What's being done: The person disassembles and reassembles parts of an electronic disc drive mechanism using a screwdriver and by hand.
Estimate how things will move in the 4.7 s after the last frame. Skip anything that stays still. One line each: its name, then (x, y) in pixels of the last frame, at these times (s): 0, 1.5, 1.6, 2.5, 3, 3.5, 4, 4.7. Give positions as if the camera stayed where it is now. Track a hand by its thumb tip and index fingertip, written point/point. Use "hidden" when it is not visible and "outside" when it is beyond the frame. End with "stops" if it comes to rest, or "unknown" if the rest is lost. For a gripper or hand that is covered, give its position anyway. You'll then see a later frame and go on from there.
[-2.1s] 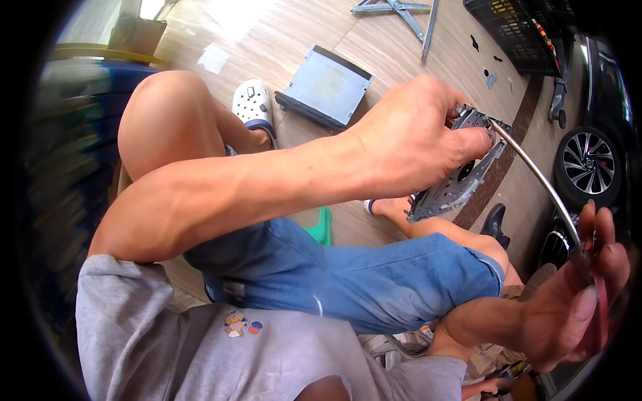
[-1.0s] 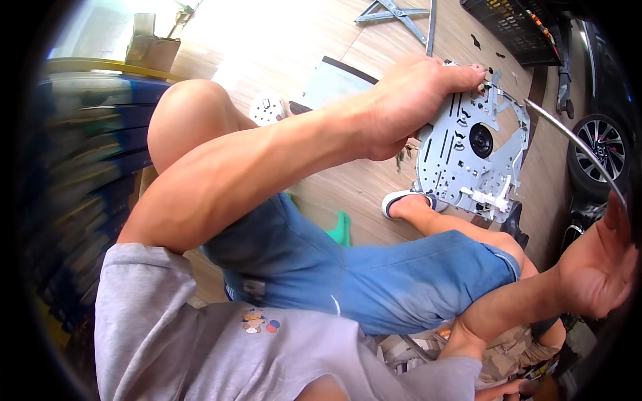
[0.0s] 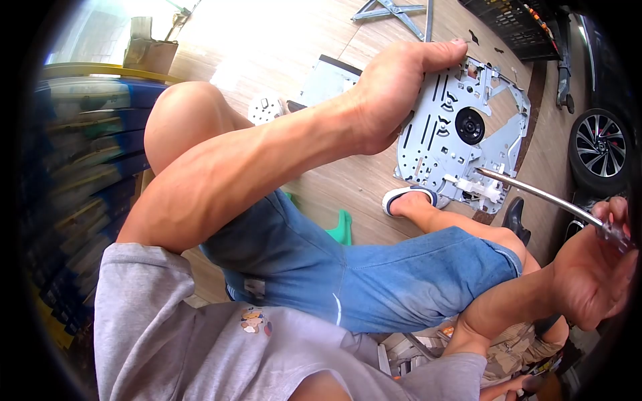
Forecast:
gray metal disc drive mechanism: (461, 132) (461, 137) (461, 137) (464, 135) (456, 127) (458, 124) (459, 120) (459, 115)
red-handled screwdriver: (582, 214) (584, 189) (584, 175) (525, 226) (502, 189) (501, 190) (497, 196) (493, 203)
left hand: (456, 41)/(480, 77) (457, 41)/(482, 81) (457, 42)/(482, 81) (462, 35)/(482, 79) (458, 28)/(483, 73) (435, 5)/(485, 56) outside/(483, 54) outside/(489, 36)

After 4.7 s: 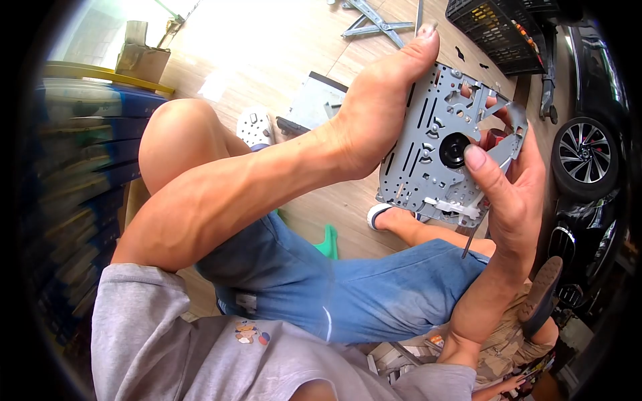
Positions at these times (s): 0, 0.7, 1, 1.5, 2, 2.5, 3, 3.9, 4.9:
gray metal disc drive mechanism: (447, 146) (447, 145) (447, 144) (451, 143) (456, 140) (465, 140) (511, 120) (494, 129) (518, 151)
red-handled screwdriver: (475, 223) (469, 228) (471, 232) (475, 232) (476, 231) (480, 229) (502, 203) (460, 199) (458, 224)
left hand: (429, 13)/(479, 73) (432, 11)/(482, 67) (423, 17)/(484, 65) (422, 24)/(473, 72) (433, 31)/(465, 59) (446, 34)/(467, 64) (476, 88)/(474, 81) (496, 155)/(497, 124) (493, 215)/(515, 158)
right hand: (474, 146)/(482, 100) (477, 147)/(486, 96) (477, 147)/(485, 98) (506, 124)/(484, 107) (518, 117)/(488, 109) (528, 117)/(499, 114) (560, 122)/(533, 114) (493, 101)/(464, 100) (522, 113)/(469, 99)

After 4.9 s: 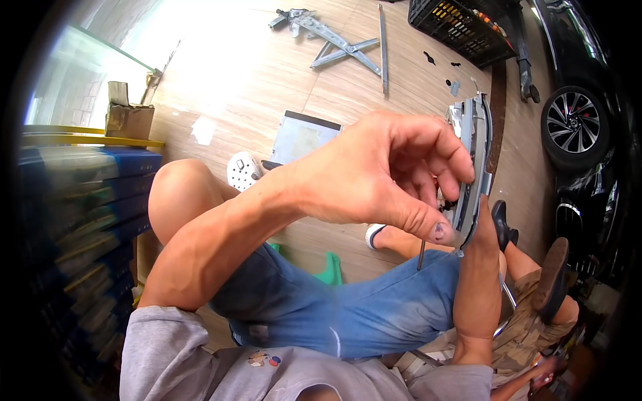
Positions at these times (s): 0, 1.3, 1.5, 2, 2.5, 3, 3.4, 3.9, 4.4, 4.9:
gray metal disc drive mechanism: (469, 168) (424, 151) (420, 140) (409, 116) (411, 123) (408, 128) (410, 126) (408, 127) (409, 127) (414, 128)
red-handled screwdriver: (423, 247) (423, 235) (435, 231) (477, 209) (476, 204) (473, 206) (467, 203) (462, 204) (462, 200) (462, 199)
left hand: (439, 243)/(463, 180) (400, 63)/(408, 104) (378, 45)/(399, 91) (353, 31)/(385, 68) (359, 43)/(393, 82) (396, 71)/(401, 94) (396, 71)/(398, 93) (393, 71)/(394, 94) (394, 68)/(394, 92) (402, 71)/(399, 94)
right hand: (472, 126)/(420, 123) (436, 165)/(398, 151) (438, 160)/(414, 150) (485, 149)/(457, 131) (465, 162)/(459, 136) (462, 164)/(454, 140) (463, 142)/(455, 137) (458, 138)/(451, 137) (463, 138)/(451, 135) (455, 138)/(451, 139)

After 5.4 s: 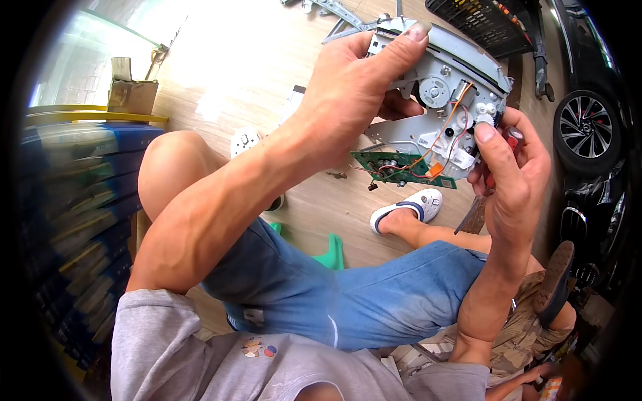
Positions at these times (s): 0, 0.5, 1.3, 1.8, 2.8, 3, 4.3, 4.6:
left hand: (425, 32)/(420, 63) (422, 32)/(423, 65) (419, 33)/(419, 64) (424, 35)/(423, 65) (421, 33)/(420, 63) (423, 30)/(424, 61) (431, 41)/(421, 59) (459, 79)/(437, 54)
right hand: (483, 125)/(477, 118) (483, 126)/(478, 115) (476, 131)/(476, 116) (478, 134)/(478, 113) (475, 129)/(476, 110) (475, 129)/(475, 112) (472, 144)/(478, 107) (486, 140)/(488, 110)

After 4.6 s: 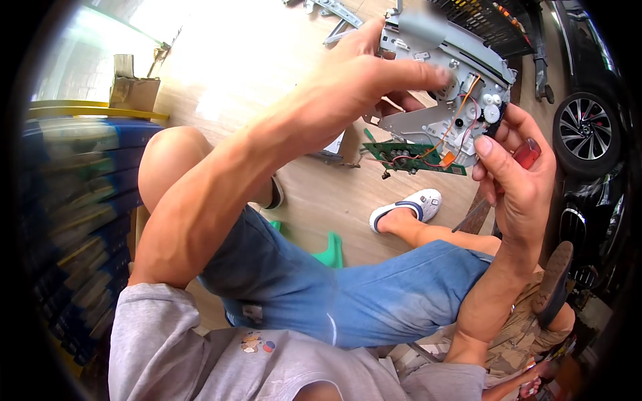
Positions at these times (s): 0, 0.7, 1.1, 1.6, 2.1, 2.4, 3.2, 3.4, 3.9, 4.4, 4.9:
left hand: (456, 75)/(435, 53) (446, 139)/outside (454, 137)/outside (460, 143)/outside (458, 155)/outside (464, 145)/outside (450, 140)/outside (437, 140)/outside (442, 144)/outside (431, 137)/outside (447, 150)/outside
right hand: (483, 135)/(486, 107) (488, 134)/(493, 107) (488, 127)/(487, 108) (487, 120)/(485, 108) (481, 126)/(482, 112) (487, 123)/(482, 113) (480, 125)/(480, 120) (479, 125)/(479, 119) (477, 127)/(478, 119) (476, 122)/(476, 123) (473, 122)/(472, 128)

